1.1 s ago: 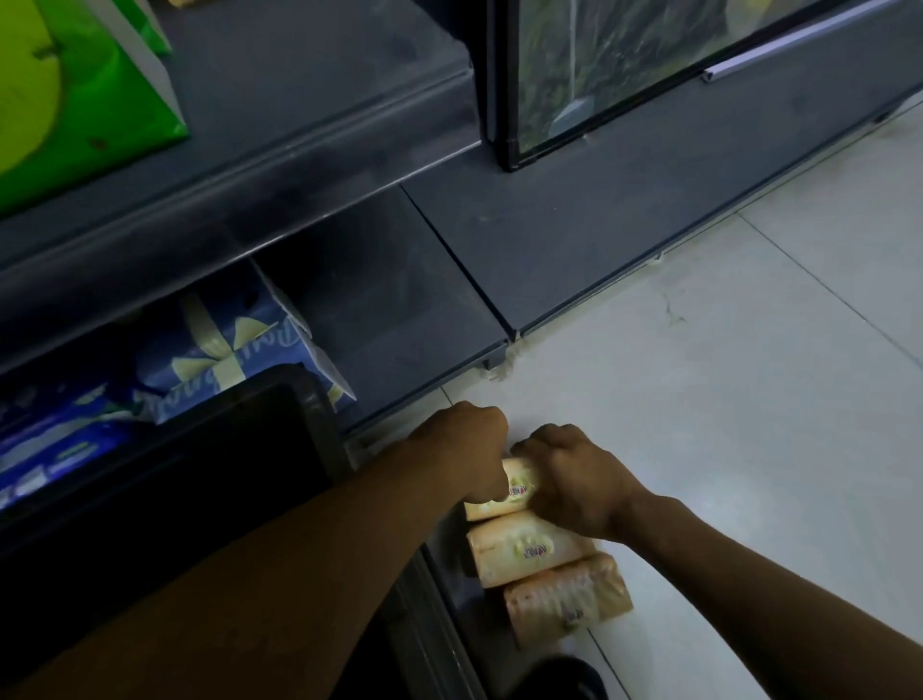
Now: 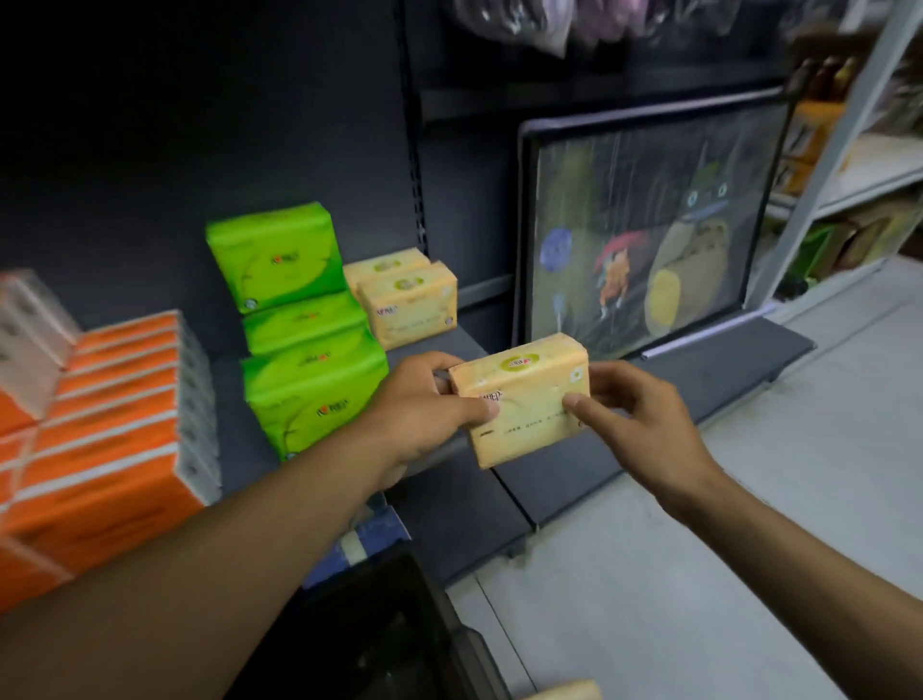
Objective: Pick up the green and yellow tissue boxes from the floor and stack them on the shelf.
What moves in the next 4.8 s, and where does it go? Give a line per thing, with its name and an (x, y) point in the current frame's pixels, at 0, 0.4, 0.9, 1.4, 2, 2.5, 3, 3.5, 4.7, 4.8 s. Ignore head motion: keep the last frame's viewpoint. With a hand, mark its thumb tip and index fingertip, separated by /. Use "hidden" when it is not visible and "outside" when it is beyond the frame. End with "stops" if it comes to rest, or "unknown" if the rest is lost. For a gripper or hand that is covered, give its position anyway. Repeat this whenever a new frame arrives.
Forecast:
yellow tissue pack: (522, 398) (466, 335) (439, 313) (426, 314) (419, 293) stops
yellow tissue pack: (565, 691) (565, 691) (565, 691) (565, 691) (565, 691) (565, 691) outside (563, 639) (466, 336) (454, 337)
left hand: (495, 412)/(475, 380) (456, 347)/(412, 305) (422, 318)/(391, 286) (413, 324)/(380, 287) (512, 367)/(509, 356) (568, 623)/(555, 563) (535, 687)/(522, 619) (543, 670)/(536, 591) (445, 348)/(408, 295) (436, 349)/(403, 299)
right hand: (570, 395)/(572, 370) (513, 342)/(514, 317) (472, 323)/(476, 304) (457, 319)/(463, 304) (555, 372)/(555, 367) (605, 623)/(601, 599) outside/(546, 674) (578, 665)/(562, 616) (493, 347)/(502, 319) (483, 345)/(493, 319)

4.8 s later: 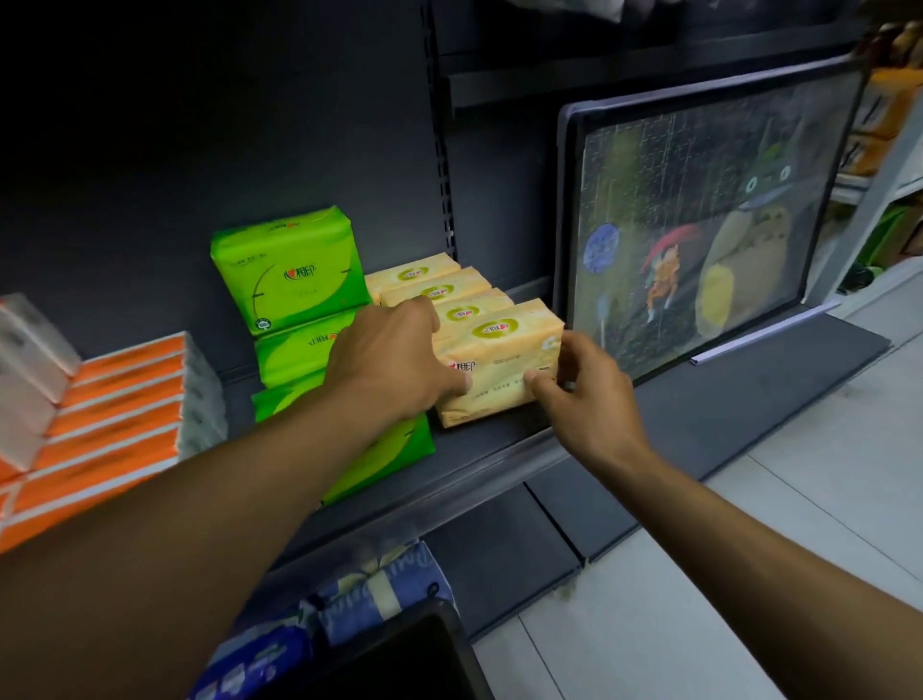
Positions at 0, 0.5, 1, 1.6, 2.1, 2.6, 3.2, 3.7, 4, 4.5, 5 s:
yellow tissue pack: outside outside outside outside outside outside (591, 545) (518, 436) (497, 351) (447, 237) (414, 226)
left hand: (476, 377)/(436, 318) (467, 385)/(421, 330) (544, 393)/(522, 315) outside/(632, 636) outside/(620, 691) outside/(620, 644) (548, 596)/(517, 481) (478, 454)/(441, 389) (480, 340)/(411, 335) (425, 265)/(406, 237) (446, 248)/(405, 222)
right hand: (531, 370)/(541, 338) (517, 371)/(529, 357) (603, 395)/(608, 367) outside/(695, 662) outside outside/(685, 679) (626, 588)/(593, 453) (563, 431)/(616, 298) (530, 335)/(564, 291) (472, 238)/(496, 218) (439, 234)/(460, 214)

